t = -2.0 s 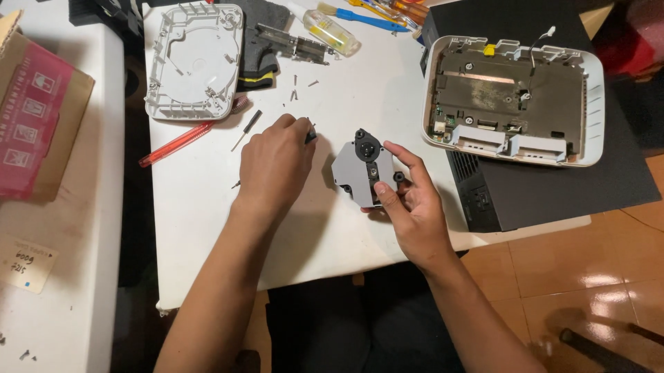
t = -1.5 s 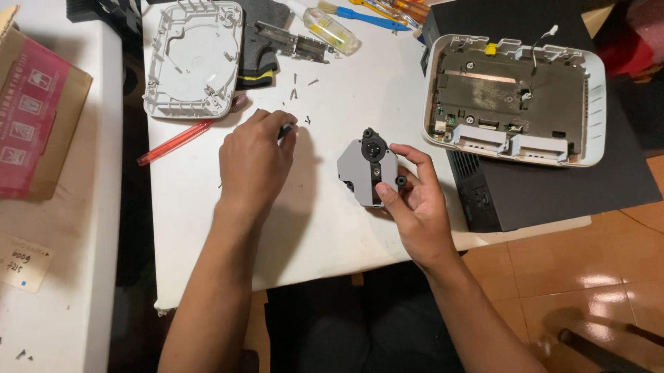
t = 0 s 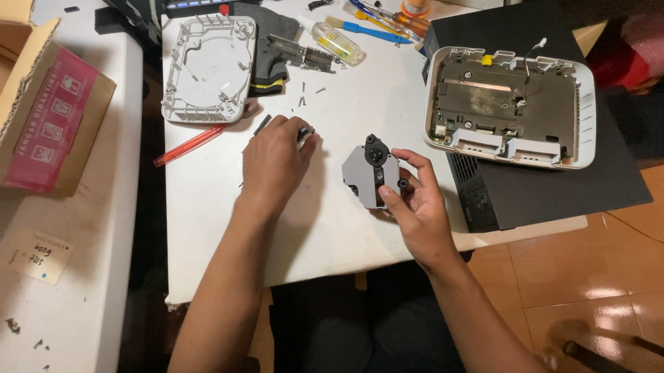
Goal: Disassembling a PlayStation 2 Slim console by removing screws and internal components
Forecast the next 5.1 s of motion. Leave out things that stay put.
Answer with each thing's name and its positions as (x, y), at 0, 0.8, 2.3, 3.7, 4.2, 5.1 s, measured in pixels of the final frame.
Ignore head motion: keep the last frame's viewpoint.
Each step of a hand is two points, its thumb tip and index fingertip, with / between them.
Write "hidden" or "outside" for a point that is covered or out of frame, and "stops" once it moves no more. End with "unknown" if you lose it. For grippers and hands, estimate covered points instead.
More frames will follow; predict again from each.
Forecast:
black precision screwdriver: (302, 134) (300, 134) (325, 138) (335, 158) (335, 155) (320, 155)
left hand: (309, 138)/(305, 130) (301, 139)/(305, 131) (321, 144)/(320, 139) (356, 152)/(358, 148) (355, 153)/(356, 148) (353, 166)/(353, 161)

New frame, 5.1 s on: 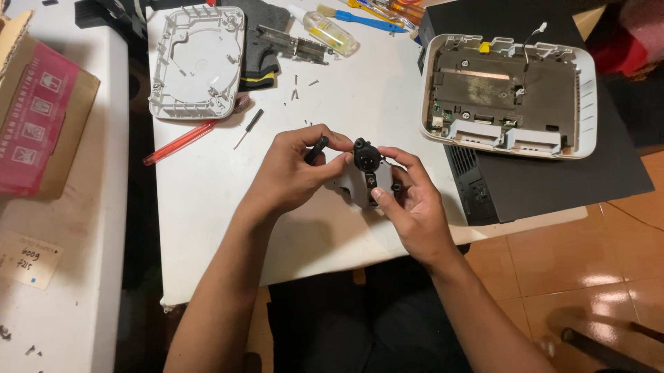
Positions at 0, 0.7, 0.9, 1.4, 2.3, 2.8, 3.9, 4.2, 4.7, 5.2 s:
grey and black optical drive assembly: (366, 175) (369, 174) (368, 175) (367, 173) (364, 175) (364, 175) (379, 178) stops
black precision screwdriver: (315, 150) (316, 152) (317, 151) (330, 152) (314, 148) (315, 148) (310, 133) (334, 152) stops
left hand: (349, 160)/(350, 156) (347, 157)/(349, 150) (345, 156)/(348, 150) (350, 149)/(350, 144) (345, 154)/(348, 148) (344, 149)/(349, 143) (334, 138)/(302, 129) (366, 153)/(338, 151) (362, 154)/(341, 149) (361, 153)/(334, 130)
right hand: (375, 193)/(379, 152) (375, 194)/(383, 151) (375, 192)/(382, 149) (372, 193)/(380, 149) (369, 196)/(375, 151) (372, 194)/(378, 147) (380, 170)/(391, 143) (381, 167)/(385, 139) stops

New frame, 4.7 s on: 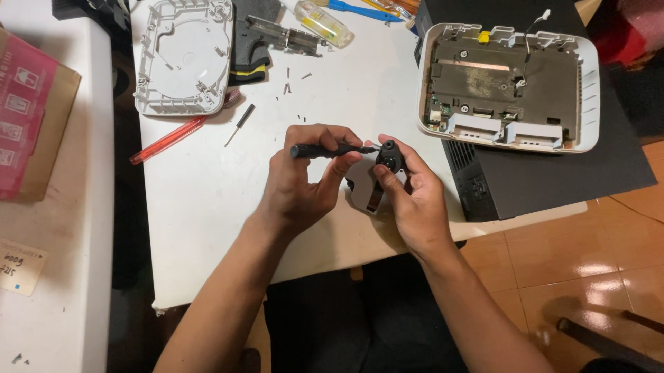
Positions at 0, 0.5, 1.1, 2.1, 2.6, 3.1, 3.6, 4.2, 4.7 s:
black precision screwdriver: (330, 151) (330, 151) (331, 150) (329, 143) (330, 146) (329, 144) (327, 144) (322, 145) (315, 138)
left hand: (357, 153)/(335, 148) (356, 152)/(327, 129) (349, 152)/(327, 144) (329, 141)/(324, 109) (329, 142)/(328, 125) (323, 141)/(319, 101) (318, 138)/(312, 90) (321, 136)/(317, 109) (304, 121)/(305, 117)

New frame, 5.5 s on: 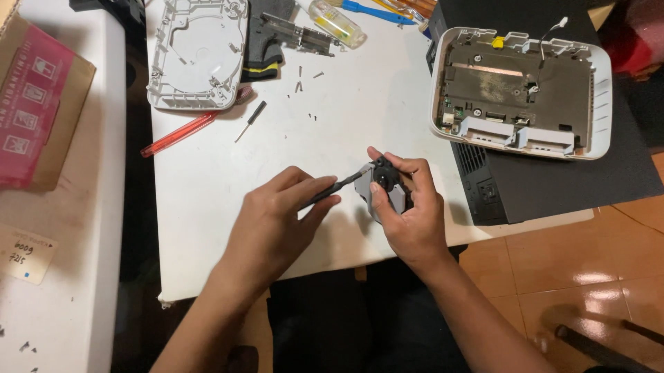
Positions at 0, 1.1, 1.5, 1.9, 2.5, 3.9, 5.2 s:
black precision screwdriver: (328, 192) (354, 179) (354, 176) (370, 178) (366, 181) (347, 189) (341, 187)
left hand: (326, 196)/(336, 183) (344, 187)/(353, 174) (346, 186)/(354, 174) (352, 211)/(366, 176) (352, 202)/(362, 179) (342, 200)/(365, 182) (333, 192)/(360, 169)
right hand: (372, 187)/(383, 160) (375, 184)/(384, 155) (378, 183)/(386, 155) (388, 181)/(397, 155) (390, 182)/(396, 156) (380, 184)/(389, 155) (379, 185)/(387, 156)

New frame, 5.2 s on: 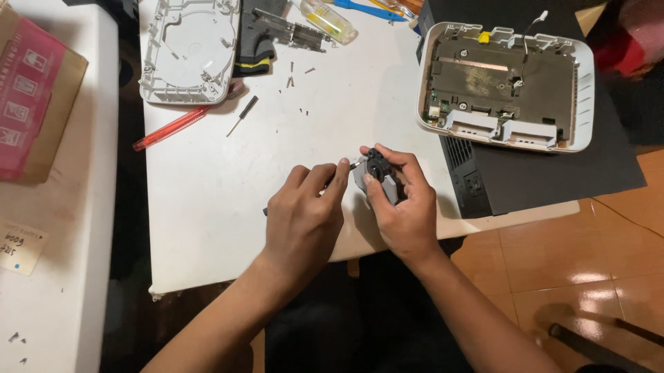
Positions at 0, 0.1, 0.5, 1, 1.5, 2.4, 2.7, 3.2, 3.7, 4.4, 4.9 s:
grey and black optical drive assembly: (377, 177) (375, 177) (373, 182) (360, 163) (343, 164) (370, 167) (366, 164) (372, 172) (347, 157) (340, 139) (322, 151)
black precision screwdriver: (328, 179) (346, 169) (326, 182) (305, 166) (291, 156) (299, 169) (301, 170) (307, 177) (297, 167) (310, 163) hidden
left hand: (321, 184)/(346, 161) (331, 181)/(342, 164) (355, 182)/(358, 183) (334, 167)/(335, 143) (311, 143)/(327, 142) (337, 173)/(327, 139) (329, 169)/(329, 149) (343, 177)/(339, 157) (312, 154)/(317, 143) (324, 155)/(320, 147) (296, 189)/(307, 183)
right hand: (366, 177)/(374, 149) (370, 175)/(376, 144) (373, 178)/(378, 138) (380, 165)/(385, 136) (360, 185)/(360, 154) (421, 155)/(388, 186) (404, 165)/(366, 141) (358, 179)/(371, 153) (361, 187)/(396, 151) (347, 191)/(352, 188) (429, 206)/(437, 189)

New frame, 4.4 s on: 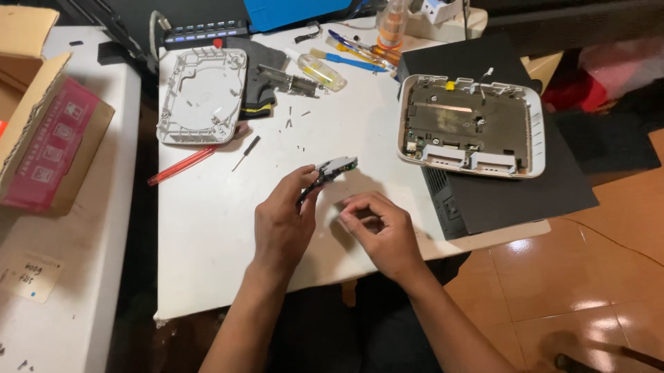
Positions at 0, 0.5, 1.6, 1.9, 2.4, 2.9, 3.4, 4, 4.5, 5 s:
grey and black optical drive assembly: (333, 170) (318, 181) (217, 196) stops
black precision screwdriver: (307, 191) hidden (253, 229) (271, 208) (254, 199) (270, 219) (273, 222) (268, 210) (258, 203) (256, 202)
white console base with circuit board: (470, 126) (470, 126) (366, 199) (335, 215) (336, 217) (330, 214) (331, 208) (337, 219) stops
metal shield plate: (464, 121) (464, 121) (361, 192) (335, 210) (335, 213) (333, 209) (335, 203) (342, 192) (342, 173) (335, 207)
left hand: (319, 184)/(316, 177) (295, 215)/(304, 208) (275, 210)/(267, 176) (297, 202)/(292, 183) (261, 193)/(264, 156) (299, 218)/(290, 189) (287, 221)/(291, 191) (289, 207)/(289, 181) (286, 201)/(281, 169) (290, 195)/(278, 168)
right hand: (340, 215)/(344, 213) (410, 225)/(416, 210) (376, 254)/(364, 228) (345, 261)/(339, 240) (351, 206)/(350, 200) (355, 196)/(358, 196) (358, 194)/(360, 189) (383, 182)/(372, 162) (390, 170)/(399, 139) (378, 176)/(382, 157)

